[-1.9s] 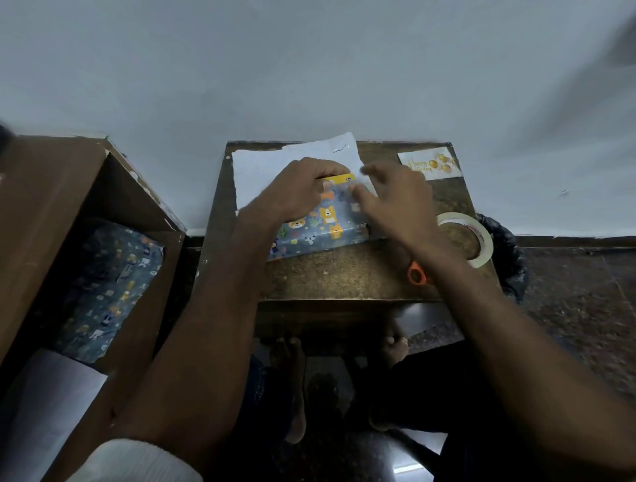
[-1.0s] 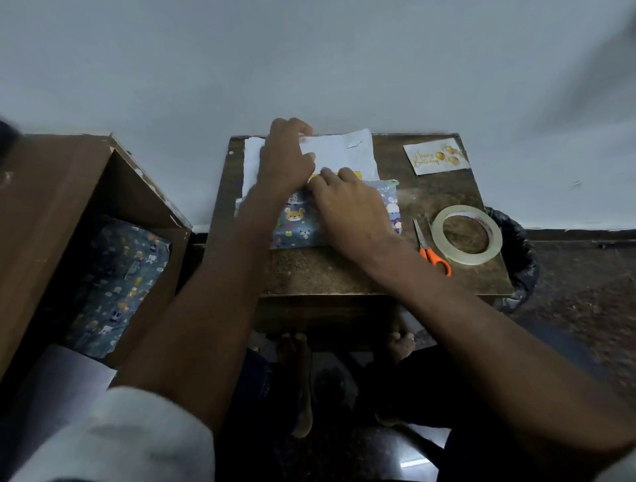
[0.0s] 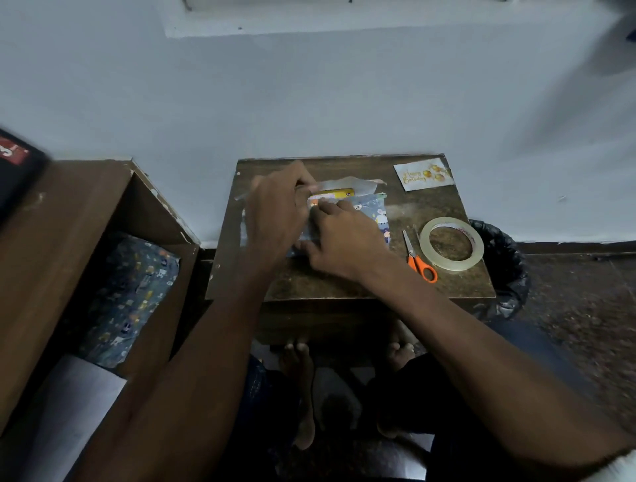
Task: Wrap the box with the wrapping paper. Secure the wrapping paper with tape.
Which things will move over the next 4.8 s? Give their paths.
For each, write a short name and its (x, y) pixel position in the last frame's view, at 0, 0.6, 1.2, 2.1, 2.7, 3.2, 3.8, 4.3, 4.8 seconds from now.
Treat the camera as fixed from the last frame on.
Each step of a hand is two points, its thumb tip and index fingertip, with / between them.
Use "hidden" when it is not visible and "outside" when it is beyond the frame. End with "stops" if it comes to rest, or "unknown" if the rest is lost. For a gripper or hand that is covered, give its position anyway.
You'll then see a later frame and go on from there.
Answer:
blue patterned wrapping paper: (314, 214) (312, 228) (308, 224) (308, 225) (313, 224) (309, 220) (296, 198) stops
roll of clear tape: (451, 244) (451, 244) (451, 244) (451, 244) (451, 244) (434, 251) (379, 190) (359, 206) (349, 208)
left hand: (307, 185)/(307, 191) (310, 217)/(311, 218) (311, 217)/(313, 219) (350, 195)/(358, 186) (350, 195)/(369, 186) (355, 188)/(371, 184) (361, 189)/(369, 157) (355, 186)/(366, 183) (344, 187)/(350, 190)
right hand: (302, 236)/(320, 220) (331, 244)/(335, 237) (317, 243)/(335, 230) (411, 210)/(425, 219) (410, 249)/(429, 225) (406, 234)/(423, 212) (372, 190)/(365, 164) (367, 174)/(358, 168) (360, 178)/(360, 177)

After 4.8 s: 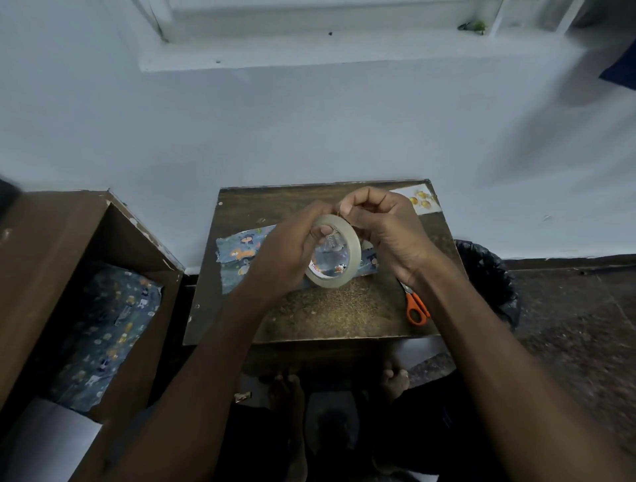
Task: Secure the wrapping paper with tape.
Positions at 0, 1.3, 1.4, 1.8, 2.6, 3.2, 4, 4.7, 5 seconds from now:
roll of clear tape: (331, 250) (330, 249) (331, 245) (340, 253) (327, 249) (332, 253) (337, 263) (412, 309) (408, 307)
orange-handled scissors: (412, 301) (412, 301) (412, 301) (412, 301) (412, 301) (412, 301) (412, 301) (430, 318) (429, 315)
left hand: (327, 222)/(334, 225) (355, 250)/(349, 208) (347, 244)/(348, 206) (324, 207)/(346, 208) (327, 200)/(328, 194) (315, 190)/(321, 190) (343, 211)/(341, 186) (393, 233)/(399, 217) (381, 230)/(390, 215)
right hand: (343, 213)/(343, 212) (356, 179)/(353, 181) (358, 175)/(355, 179) (355, 182)/(352, 182) (326, 235)/(318, 228) (339, 239)/(344, 251) (345, 243)/(338, 229) (406, 308)/(425, 290) (412, 298)/(415, 289)

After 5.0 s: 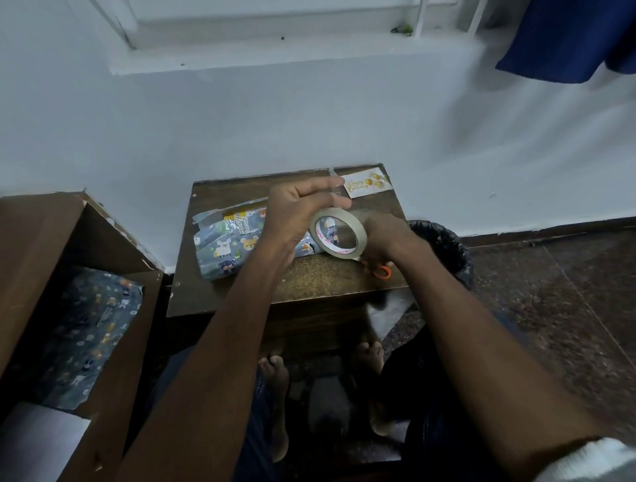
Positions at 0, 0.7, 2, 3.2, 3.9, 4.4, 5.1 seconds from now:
roll of clear tape: (338, 234) (327, 234) (284, 235) (281, 238) (287, 241) stops
orange-handled scissors: (379, 268) (358, 241) (324, 211) (326, 216) (322, 208) (322, 206) (322, 199)
left hand: (332, 198)/(339, 186) (315, 201)/(325, 191) (287, 192)/(296, 191) (285, 189)/(293, 194) (293, 197)/(303, 202) (294, 197)/(305, 202) (304, 201)/(298, 193)
right hand: (368, 261)/(370, 253) (372, 233)/(370, 226) (346, 232)/(332, 220) (343, 237)/(333, 220) (339, 228)/(328, 211) (338, 226)/(326, 210) (341, 216)/(332, 201)

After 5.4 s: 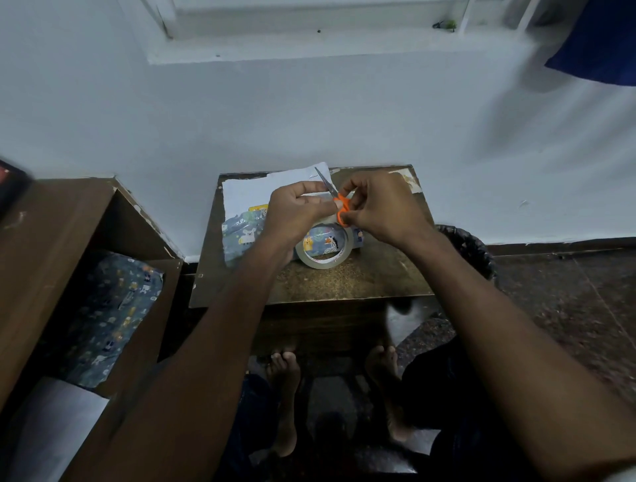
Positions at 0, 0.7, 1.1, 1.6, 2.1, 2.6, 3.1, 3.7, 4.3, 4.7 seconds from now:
orange-handled scissors: (339, 200) (344, 209) (343, 210) (353, 209) (348, 209) (349, 208) stops
left hand: (336, 210)/(327, 195) (341, 213)/(333, 199) (339, 211)/(331, 198) (355, 211)/(344, 199) (344, 204)/(334, 194) (343, 203)/(334, 194) (347, 201)/(337, 193) stops
right hand: (342, 222)/(342, 205) (353, 180)/(349, 181) (386, 207)/(379, 205) (378, 222)/(379, 226) (382, 220)/(379, 219) (366, 196)/(366, 190) (371, 182)/(363, 188) (362, 177)/(362, 177) (366, 181)/(358, 180) (348, 180)/(358, 185)

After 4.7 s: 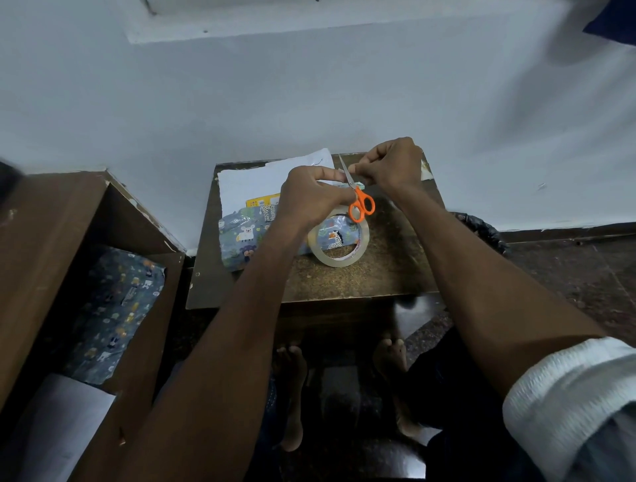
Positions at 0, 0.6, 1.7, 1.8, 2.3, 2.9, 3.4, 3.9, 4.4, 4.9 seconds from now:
roll of clear tape: (338, 238) (338, 239) (345, 242) (343, 239) (342, 238) (347, 240) (352, 236) (349, 231) stops
orange-handled scissors: (359, 196) (358, 196) (357, 194) (353, 191) (342, 191) (346, 202) (367, 187) (378, 204) (368, 200) (367, 196)
left hand: (354, 192)/(343, 184) (352, 191)/(341, 184) (358, 202)/(349, 194) (352, 197)/(340, 187) (339, 191)/(324, 178) (345, 203)/(331, 183) (345, 210)/(348, 179) (329, 215)/(344, 179) stops
right hand: (353, 167)/(363, 172) (371, 166)/(366, 161) (374, 177)/(370, 174) (360, 193)/(361, 185) (338, 200)/(344, 184) (343, 218)/(350, 199) (369, 209)/(363, 200) (385, 221)/(372, 208) (376, 217)/(359, 201) (378, 210)/(357, 193)

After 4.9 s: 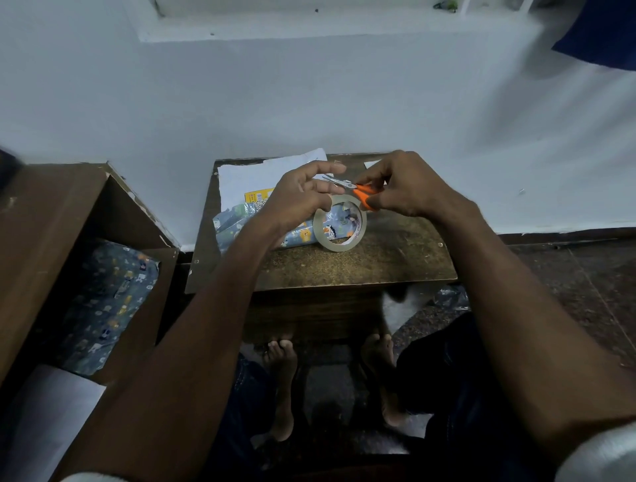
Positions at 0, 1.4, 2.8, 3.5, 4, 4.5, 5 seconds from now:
blue patterned wrapping paper: (260, 206) (260, 206) (291, 197) (288, 204) (288, 201) (284, 206) (281, 206)
yellow box: (260, 195) (260, 195) (293, 179) (289, 180) (291, 178) (276, 183) (274, 181)
roll of clear tape: (339, 223) (345, 216) (374, 186) (377, 188) stops
orange-handled scissors: (359, 190) (379, 217) (379, 217) (379, 217) hidden hidden hidden
left hand: (321, 210)/(339, 176) (350, 183)/(331, 142) (319, 202)/(276, 150) (295, 193)/(279, 156) (292, 189)/(276, 155) (292, 190)/(251, 143) (288, 189)/(239, 141)
right hand: (369, 203)/(350, 187) (355, 201)/(355, 204) (375, 200)/(374, 187) (316, 195)/(330, 165) (310, 204)/(314, 163) (298, 165)/(282, 158) (268, 168)/(263, 168)

